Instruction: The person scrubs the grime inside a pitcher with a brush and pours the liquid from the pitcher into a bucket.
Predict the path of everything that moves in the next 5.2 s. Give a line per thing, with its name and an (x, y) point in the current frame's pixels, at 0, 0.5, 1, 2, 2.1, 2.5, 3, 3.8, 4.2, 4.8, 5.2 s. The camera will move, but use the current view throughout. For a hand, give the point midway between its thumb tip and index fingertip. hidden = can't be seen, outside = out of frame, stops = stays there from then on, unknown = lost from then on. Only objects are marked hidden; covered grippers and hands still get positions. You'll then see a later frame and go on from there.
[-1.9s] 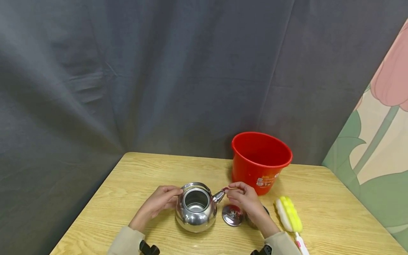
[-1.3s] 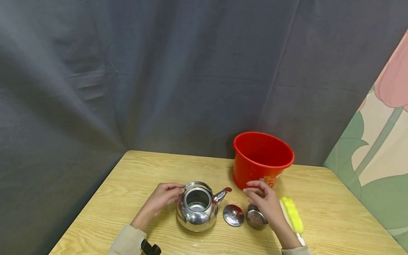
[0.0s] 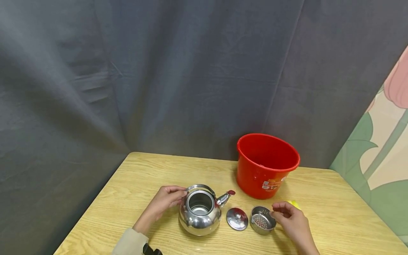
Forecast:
perforated steel strainer basket: (263, 220) (263, 220) (262, 220) (262, 221) (262, 220) (261, 219) (260, 217) (247, 212) (241, 209) (224, 207) (214, 206)
right hand: (276, 209) (275, 214) (276, 217) (276, 217) (276, 216) (275, 215) (274, 212) (261, 205) (255, 202) (238, 200) (229, 199)

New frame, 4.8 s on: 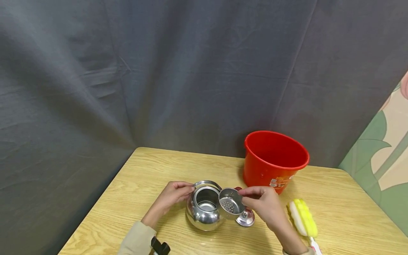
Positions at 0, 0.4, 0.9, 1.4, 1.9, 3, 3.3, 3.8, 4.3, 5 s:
perforated steel strainer basket: (231, 204) (221, 202) (212, 198) (208, 197) (207, 196) (206, 198) stops
right hand: (246, 198) (236, 196) (227, 191) (223, 190) (222, 190) (220, 193) (221, 194) (221, 195) (220, 194) (215, 189)

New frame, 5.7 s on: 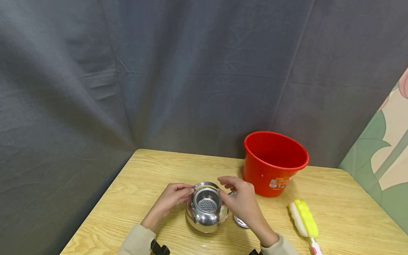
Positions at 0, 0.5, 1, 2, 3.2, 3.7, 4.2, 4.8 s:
right hand: (224, 185) (237, 188) (246, 192) (250, 202) (244, 212) (247, 215) stops

